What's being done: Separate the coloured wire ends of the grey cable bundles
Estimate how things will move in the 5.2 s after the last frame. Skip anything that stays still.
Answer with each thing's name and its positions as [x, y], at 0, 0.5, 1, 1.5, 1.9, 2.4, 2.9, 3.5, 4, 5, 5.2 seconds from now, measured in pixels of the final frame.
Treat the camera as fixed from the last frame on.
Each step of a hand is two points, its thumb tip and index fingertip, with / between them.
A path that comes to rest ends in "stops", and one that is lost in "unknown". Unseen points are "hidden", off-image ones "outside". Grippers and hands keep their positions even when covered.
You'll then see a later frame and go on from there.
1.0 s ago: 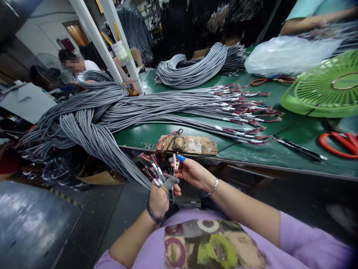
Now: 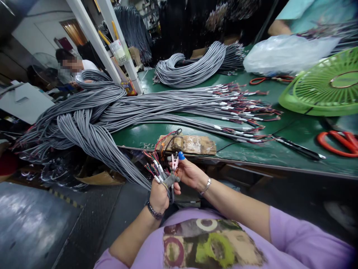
grey cable bundle with coloured wire ends: [111, 155] [110, 155] [111, 155] [111, 155] [111, 155] [111, 156] [109, 156] [110, 156] [111, 156] [114, 174] [111, 176]
left hand: [175, 174]/[177, 181] [175, 175]/[177, 180] [175, 177]/[177, 184] [173, 175]/[176, 181] [174, 175]/[177, 179] [178, 182]/[180, 192] [173, 175]/[175, 181] [176, 174]/[178, 180] [175, 177]/[176, 186] [193, 212]/[188, 195] [188, 216]/[189, 209]
right hand: [177, 152]/[172, 160] [176, 152]/[172, 159] [180, 153]/[171, 162] [177, 155]/[174, 160] [178, 154]/[172, 160] [175, 180]/[177, 181] [178, 154]/[174, 164] [176, 152]/[173, 160] [184, 154]/[179, 164] [179, 205]/[178, 200] [182, 204]/[180, 197]

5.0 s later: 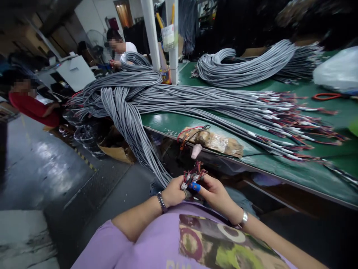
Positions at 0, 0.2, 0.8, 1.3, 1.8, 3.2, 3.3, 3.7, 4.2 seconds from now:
grey cable bundle with coloured wire ends: [140, 144] [138, 145] [128, 137] [130, 133] [137, 138] [141, 131] stops
left hand: [202, 196]/[200, 183] [198, 196]/[198, 192] [161, 171]/[167, 171] [166, 169]/[166, 173] [183, 176]/[181, 183] [186, 173]/[183, 179] [185, 173]/[183, 180] [183, 169]/[181, 177] [193, 167]/[189, 172]
right hand: [191, 186]/[190, 182] [193, 186]/[192, 182] [167, 183]/[172, 180] [161, 179]/[168, 174] [187, 177]/[186, 177] [187, 170]/[188, 171] [186, 169]/[187, 172] [188, 167]/[189, 172] [203, 148]/[194, 155]

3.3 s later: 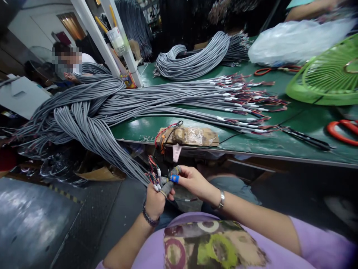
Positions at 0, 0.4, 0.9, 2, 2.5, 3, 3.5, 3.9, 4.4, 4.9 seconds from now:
left hand: [172, 181]/[172, 189] [168, 178]/[169, 187] [176, 173]/[175, 179] [177, 169]/[176, 177] [178, 167]/[177, 177] [176, 175]/[176, 184] [180, 180]/[179, 190] [174, 174]/[174, 183] [174, 175]/[175, 184] [172, 171]/[172, 178]
right hand: [170, 178]/[173, 180] [172, 175]/[175, 178] [181, 147]/[175, 157] [178, 148]/[178, 159] [177, 144]/[172, 152] [184, 159]/[177, 169] [175, 176]/[179, 178] [175, 171]/[179, 174] [173, 171]/[179, 174] [184, 150]/[180, 161]

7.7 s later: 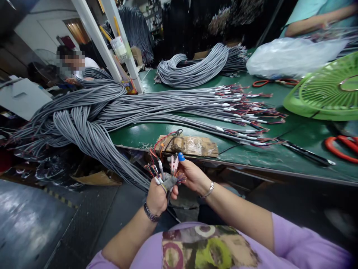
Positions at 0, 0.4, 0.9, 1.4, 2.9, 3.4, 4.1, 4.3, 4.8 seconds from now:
left hand: [175, 177]/[175, 183] [176, 177]/[175, 184] [174, 180]/[173, 187] [175, 176]/[175, 184] [177, 188]/[178, 198] [170, 179]/[170, 185] [175, 175]/[174, 182] [174, 177]/[174, 184] [182, 191]/[180, 201]

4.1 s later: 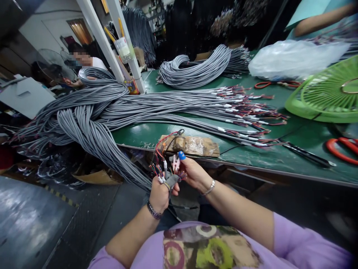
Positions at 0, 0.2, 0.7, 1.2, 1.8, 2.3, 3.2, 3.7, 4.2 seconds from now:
left hand: [177, 174]/[176, 181] [176, 176]/[176, 183] [183, 190]/[182, 199] [177, 183]/[177, 191] [177, 187]/[177, 193] [170, 182]/[171, 187] [175, 174]/[176, 180] [175, 180]/[176, 187] [173, 176]/[175, 184]
right hand: [180, 151]/[174, 163] [181, 151]/[172, 163] [175, 187]/[178, 188] [183, 185]/[183, 184] [176, 182]/[182, 186] [176, 183]/[181, 186] [178, 153]/[173, 161] [180, 153]/[173, 163] [177, 155]/[174, 162]

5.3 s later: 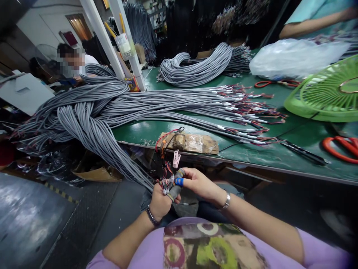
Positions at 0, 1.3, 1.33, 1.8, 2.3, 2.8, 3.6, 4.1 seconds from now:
left hand: [183, 185]/[179, 193] [174, 179]/[175, 187] [174, 179]/[175, 186] [175, 171]/[175, 175] [177, 172]/[177, 177] [174, 176]/[173, 181] [177, 171]/[177, 179] [171, 174]/[173, 179]
right hand: [176, 180]/[178, 183] [178, 165]/[182, 169] [180, 163]/[182, 167] [181, 151]/[176, 162] [179, 149]/[174, 157] [179, 150]/[172, 158] [179, 149]/[172, 158] [179, 153]/[175, 160]

